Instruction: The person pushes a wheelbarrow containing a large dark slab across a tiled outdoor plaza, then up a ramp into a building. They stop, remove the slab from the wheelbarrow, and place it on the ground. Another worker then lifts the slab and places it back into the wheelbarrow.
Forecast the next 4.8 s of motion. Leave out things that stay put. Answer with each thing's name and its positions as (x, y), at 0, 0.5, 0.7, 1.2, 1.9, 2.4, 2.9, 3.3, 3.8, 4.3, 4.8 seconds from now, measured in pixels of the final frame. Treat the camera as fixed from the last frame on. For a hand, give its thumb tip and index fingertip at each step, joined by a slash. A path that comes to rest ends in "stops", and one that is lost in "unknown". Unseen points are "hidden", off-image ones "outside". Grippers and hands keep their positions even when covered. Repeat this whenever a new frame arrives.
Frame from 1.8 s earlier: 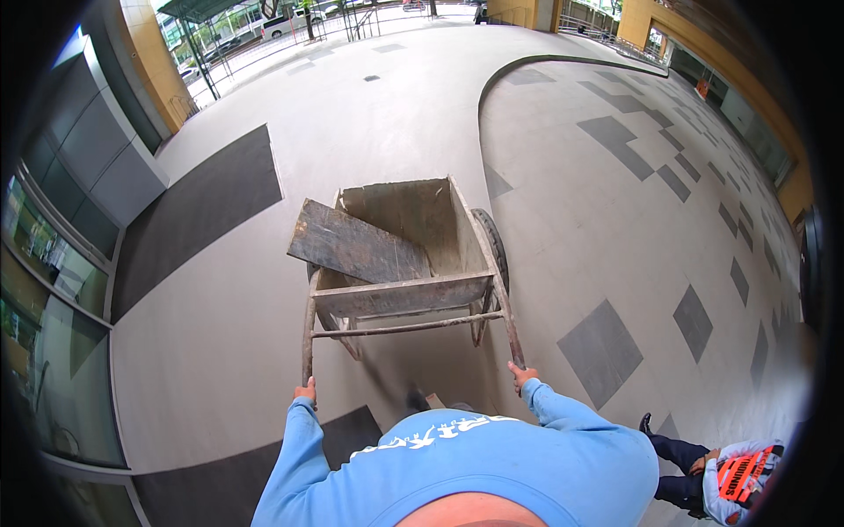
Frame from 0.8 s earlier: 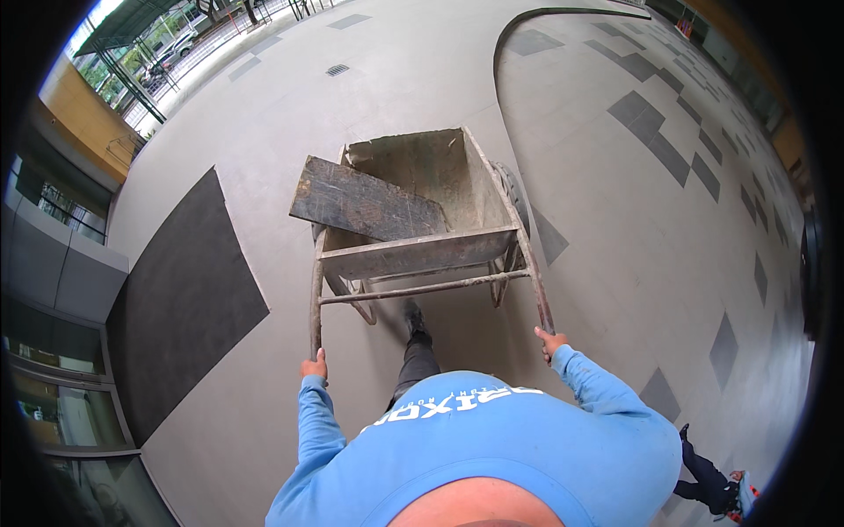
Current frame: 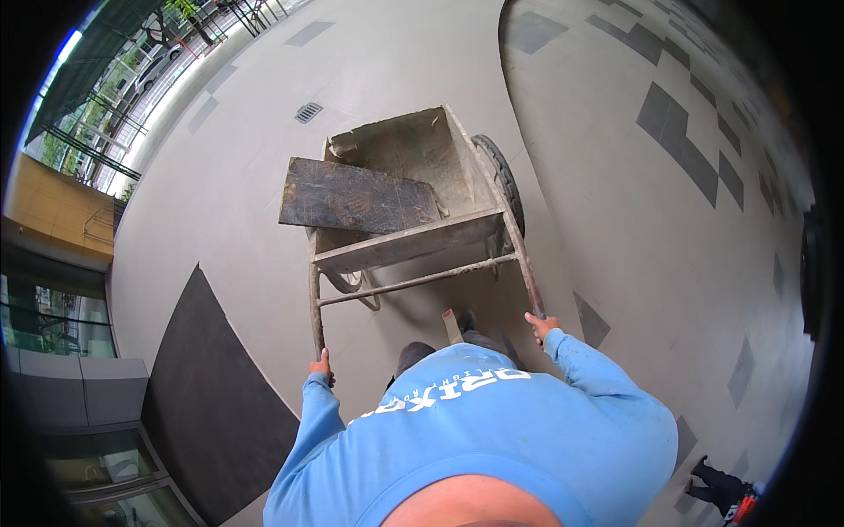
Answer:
metal wheelbarrow: (405, 211) (419, 180) (421, 168) (452, 130) (474, 122) (489, 108) (490, 95) (495, 86) (506, 67) (496, 57) (493, 50)
left hand: (323, 348)/(325, 367) (336, 319)/(336, 338) (336, 310)/(337, 333) (366, 268)/(367, 294) (407, 243)/(407, 269) (421, 221)/(418, 246) (424, 198)/(418, 220) (436, 189)/(430, 211) (445, 149)/(435, 168) (440, 124)/(435, 143) (442, 117)/(438, 136)
right hand: (525, 315)/(535, 326) (537, 287)/(546, 301) (550, 270)/(560, 284) (575, 232)/(584, 245) (589, 214)/(598, 222) (597, 197)/(604, 203) (593, 184)/(602, 192) (599, 166)/(606, 174) (598, 136)/(607, 143) (588, 126)/(595, 130) (589, 121)/(595, 127)

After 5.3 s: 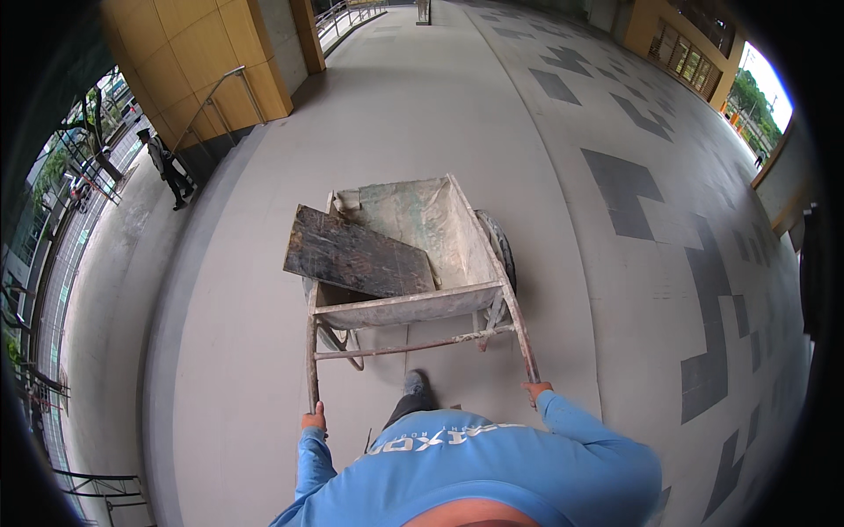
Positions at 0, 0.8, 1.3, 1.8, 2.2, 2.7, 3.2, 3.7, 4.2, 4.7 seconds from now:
metal wheelbarrow: (405, 267) (386, 247) (386, 214) (386, 200) (376, 170) (389, 166) (387, 157) (385, 147) (379, 139) (387, 127)
left hand: (321, 401)/(319, 420) (305, 379)/(305, 400) (303, 333)/(301, 355) (300, 330)/(300, 353) (283, 291)/(279, 316) (317, 275)/(316, 299) (318, 257)/(309, 278) (323, 238)/(314, 260) (316, 224)/(309, 248) (325, 211)/(319, 233)
right hand: (523, 383)/(532, 390) (509, 350)/(517, 359) (497, 313)/(506, 322) (495, 305)/(504, 315) (489, 276)/(498, 287) (501, 238)/(510, 248) (492, 230)/(501, 237) (494, 216)/(503, 222) (484, 207)/(491, 212) (488, 189)/(496, 193)

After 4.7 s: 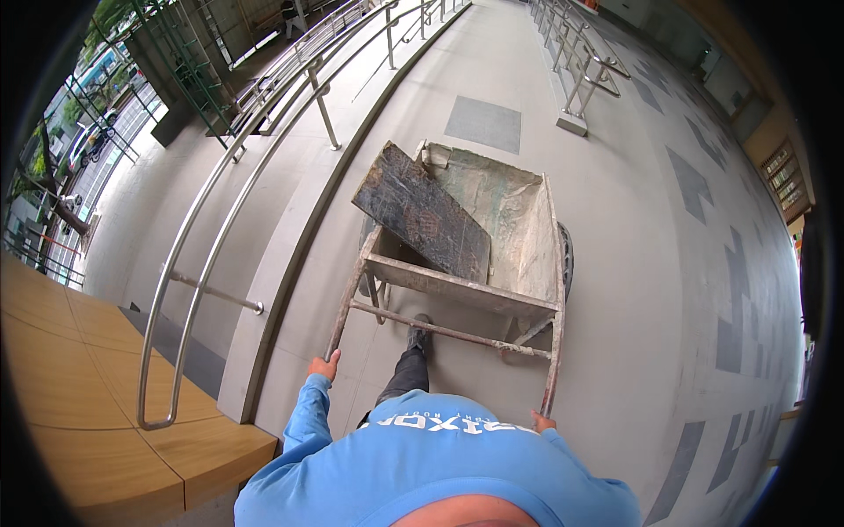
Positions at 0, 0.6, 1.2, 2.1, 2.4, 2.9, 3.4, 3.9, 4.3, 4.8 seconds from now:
metal wheelbarrow: (470, 248) (456, 221) (468, 196) (465, 174) (461, 153) (453, 219) (458, 139) (475, 128) (495, 118) (495, 141)
left hand: (338, 352)/(325, 366) (326, 309)/(312, 328) (348, 286)/(334, 305) (353, 238)/(336, 257) (354, 229)/(339, 234) (336, 278)/(324, 276) (353, 212)/(345, 213) (364, 202)/(358, 203) (403, 178)/(395, 179) (403, 198)/(396, 198)
right hand: (531, 411)/(535, 422) (514, 382)/(516, 390) (535, 352)/(540, 362) (528, 306)/(533, 314) (530, 270)/(536, 280) (521, 327)/(528, 339) (529, 247)/(535, 256) (540, 237)/(544, 247) (547, 201)/(551, 211) (545, 241)/(549, 247)

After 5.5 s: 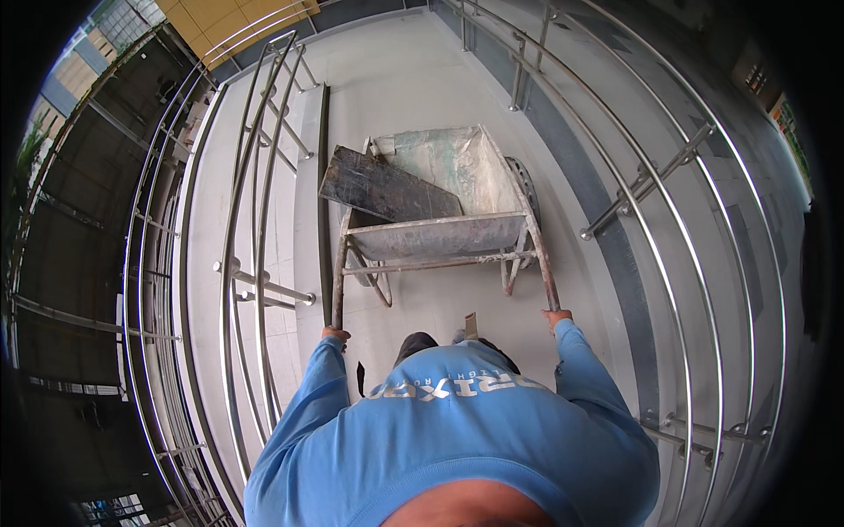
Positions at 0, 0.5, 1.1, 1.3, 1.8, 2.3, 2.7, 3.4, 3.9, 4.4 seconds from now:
metal wheelbarrow: (433, 208) (422, 197) (395, 131) (369, 90) (367, 88) (363, 73) (361, 67) (315, 62) stops
left hand: (348, 332)/(341, 333) (335, 346)/(328, 346) (312, 275)/(304, 281) (280, 215)/(271, 219) (291, 192)/(283, 198) (303, 161)/(298, 166) (301, 144)/(298, 148) (273, 129)/(269, 132) stops
right hand: (543, 310)/(550, 315) (539, 317)/(547, 323) (527, 236)/(538, 243) (506, 172)/(519, 179) (480, 148)/(489, 153) (449, 112)/(454, 114) (437, 102)/(443, 104) (375, 65)/(387, 67) (390, 71)/(397, 73) (391, 75)/(394, 74)

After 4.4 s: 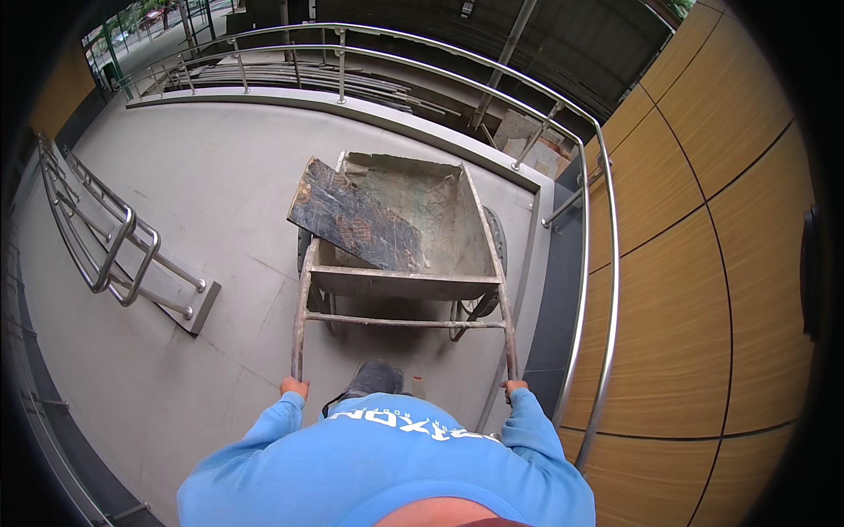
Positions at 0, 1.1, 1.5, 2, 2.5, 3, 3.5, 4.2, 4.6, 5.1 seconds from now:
metal wheelbarrow: (404, 248) (307, 200) (298, 183) (280, 192) (249, 201) (230, 196) (207, 188) (207, 191) (194, 175) (180, 151)
left hand: (306, 383)/(295, 384) (290, 367)/(287, 371) (304, 344)/(302, 351) (286, 357)/(285, 362) (277, 364)/(275, 370) (243, 346)/(242, 351) (194, 332)/(190, 335) (205, 318)/(202, 323) (186, 306)/(182, 312) (157, 274)/(154, 284)
right hand: (500, 382)/(504, 386) (455, 252)/(467, 255) (446, 211)/(456, 214) (429, 231)/(437, 235) (396, 219)/(408, 220) (360, 205)/(373, 204) (310, 193)/(322, 195) (319, 196)/(333, 196) (309, 191)/(321, 194) (294, 147)/(305, 149)

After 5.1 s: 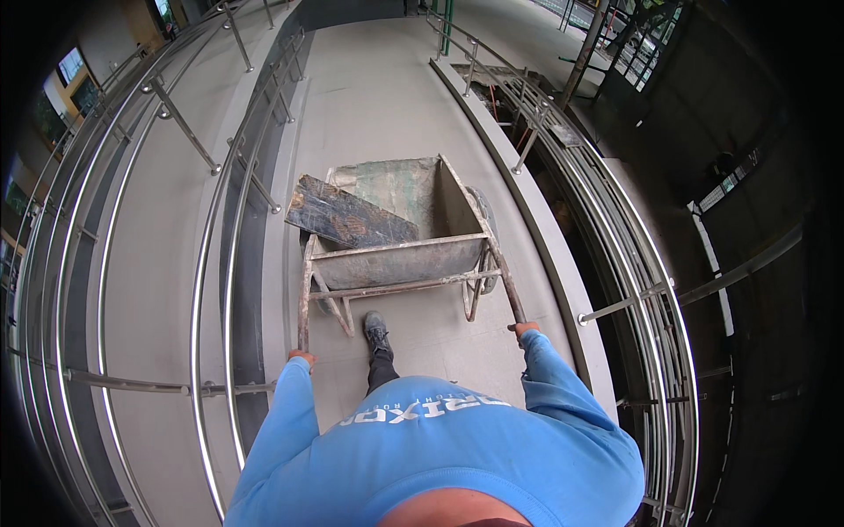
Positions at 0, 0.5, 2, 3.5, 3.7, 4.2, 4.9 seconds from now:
metal wheelbarrow: (394, 232) (395, 243) (379, 260) (406, 202) (405, 196) (392, 205) (424, 224)
left hand: (316, 358)/(309, 360) (330, 354)/(321, 356) (319, 374)/(313, 378) (335, 336)/(330, 336) (335, 329)/(328, 329) (329, 336)/(322, 339) (359, 354)/(349, 358)
right hand: (509, 328)/(517, 335) (498, 325)/(505, 331) (487, 353)/(496, 359) (503, 306)/(513, 315) (505, 301)/(515, 309) (499, 306)/(507, 314) (527, 325)/(535, 330)

